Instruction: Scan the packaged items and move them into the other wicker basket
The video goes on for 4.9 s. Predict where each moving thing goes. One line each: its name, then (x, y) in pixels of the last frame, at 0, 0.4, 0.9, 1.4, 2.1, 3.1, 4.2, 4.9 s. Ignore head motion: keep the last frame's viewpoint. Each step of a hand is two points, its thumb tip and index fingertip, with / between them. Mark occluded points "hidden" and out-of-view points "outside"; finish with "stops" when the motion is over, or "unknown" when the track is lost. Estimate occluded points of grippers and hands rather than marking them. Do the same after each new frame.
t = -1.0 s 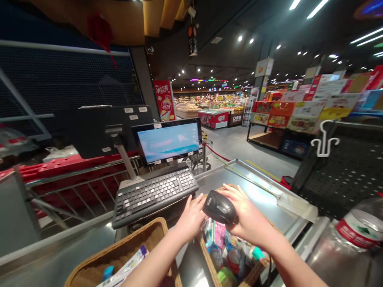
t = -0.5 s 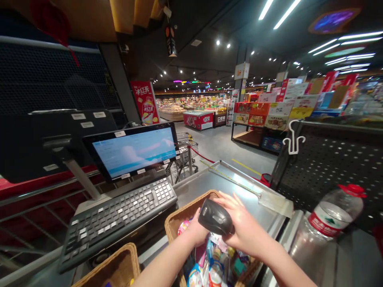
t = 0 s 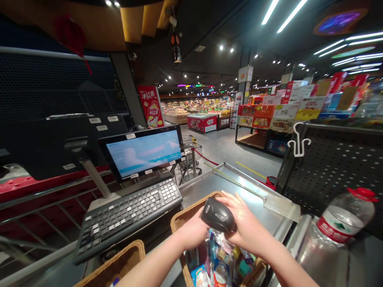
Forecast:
black barcode scanner: (218, 215) (212, 212) (181, 224) (156, 248) (136, 265) outside (234, 213) (238, 204)
flat pink candy packet: (189, 235) (187, 226) (126, 233) (87, 261) outside outside hidden hidden
left hand: (210, 229)/(222, 223) (171, 220)/(172, 226) (111, 235)/(109, 245) (67, 267)/(61, 283) outside outside (208, 213)/(210, 208) (211, 206)/(212, 208)
right hand: (230, 231)/(213, 206) (221, 230)/(207, 207) (192, 243)/(178, 218) (172, 266)/(149, 243) (157, 283)/(129, 261) outside (245, 230)/(230, 205) (243, 218)/(235, 197)

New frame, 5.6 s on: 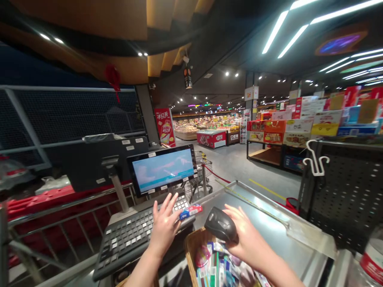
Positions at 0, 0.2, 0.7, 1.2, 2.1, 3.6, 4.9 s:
black barcode scanner: (221, 224) (207, 229) (179, 243) (154, 276) outside (243, 220) (238, 227)
blue and red gum pack: (190, 211) (179, 216) (153, 232) (118, 286) outside hidden hidden
left hand: (179, 216)/(183, 213) (169, 221)/(172, 218) (140, 241)/(144, 236) outside outside (226, 226)/(231, 221) (224, 266)/(226, 235)
right hand: (231, 244)/(216, 220) (217, 249)/(203, 230) (193, 264)/(174, 245) outside/(152, 280) outside (253, 239)/(239, 213) (246, 244)/(232, 216)

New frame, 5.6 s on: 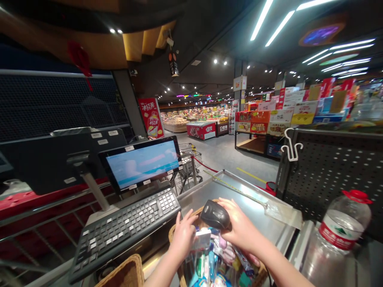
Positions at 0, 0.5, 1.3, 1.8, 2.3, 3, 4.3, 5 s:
black barcode scanner: (215, 215) (202, 219) (174, 240) (160, 249) (128, 278) outside (214, 214) (209, 213)
white and red chocolate box: (201, 240) (165, 221) (119, 232) (99, 248) outside outside hidden hidden
left hand: (195, 235)/(196, 238) (157, 214)/(157, 219) (117, 220)/(116, 228) (100, 234)/(101, 241) outside outside (215, 254)/(220, 242) (179, 230)/(182, 232)
right hand: (223, 231)/(211, 211) (211, 237)/(199, 218) (188, 260)/(169, 243) (175, 269)/(155, 250) outside/(125, 282) outside (219, 229)/(211, 208) (213, 228)/(207, 210)

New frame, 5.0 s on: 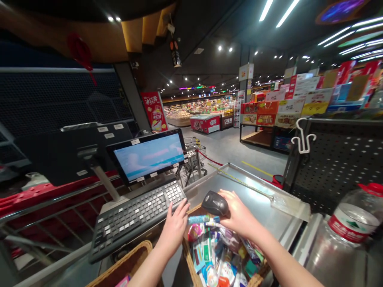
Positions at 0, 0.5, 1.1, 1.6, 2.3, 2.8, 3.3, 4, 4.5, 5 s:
black barcode scanner: (215, 204) (197, 209) (174, 222) (165, 230) (136, 258) outside outside (202, 224) (229, 206) (228, 205)
light blue and green candy roll: (198, 219) (169, 208) (139, 214) (131, 224) (101, 268) outside outside outside stops
white and purple candy stick pack: hidden hidden hidden hidden hidden hidden hidden hidden (219, 224) (204, 217)
left hand: (186, 219)/(189, 222) (149, 220)/(154, 218) (115, 232)/(121, 227) (99, 247)/(110, 238) outside outside outside (191, 238)/(194, 222) (216, 220)/(225, 213) unknown
right hand: (220, 219)/(213, 202) (206, 225)/(194, 208) (186, 238)/(169, 223) (180, 246)/(161, 231) (151, 275)/(131, 262) outside outside (210, 243)/(197, 213) (236, 222)/(226, 198) (235, 220)/(226, 199)

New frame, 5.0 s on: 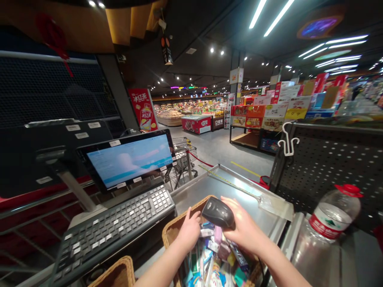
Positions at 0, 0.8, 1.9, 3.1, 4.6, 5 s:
black barcode scanner: (218, 213) (190, 222) (129, 275) outside (231, 211) (216, 213)
white and purple candy stick pack: (192, 225) (158, 212) (97, 256) outside hidden hidden
right hand: (224, 229)/(216, 206) (198, 241)/(186, 220) outside/(121, 277) outside (238, 228)/(229, 205) (221, 229)/(213, 206)

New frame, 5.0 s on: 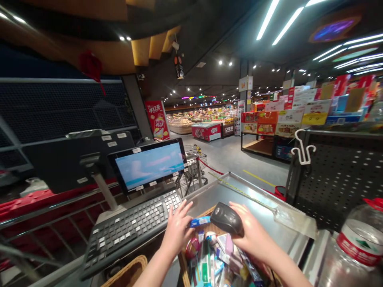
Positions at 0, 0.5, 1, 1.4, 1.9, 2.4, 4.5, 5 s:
black barcode scanner: (227, 218) (190, 231) (165, 252) (155, 262) (135, 279) outside (237, 223) (212, 225)
small blue gum pack: (200, 222) (158, 224) (132, 233) (120, 243) (94, 275) outside hidden hidden
long white candy stick pack: hidden hidden hidden hidden hidden hidden (228, 249) (180, 222)
left hand: (190, 227)/(193, 226) (143, 233)/(149, 228) (112, 248)/(121, 237) (100, 259)/(109, 248) outside/(80, 285) outside (230, 225)/(233, 220) (171, 209)/(174, 217)
right hand: (232, 235)/(224, 212) (199, 252)/(186, 228) (180, 274)/(159, 251) (170, 283)/(147, 264) outside/(127, 283) outside (246, 242)/(233, 213) (220, 242)/(208, 219)

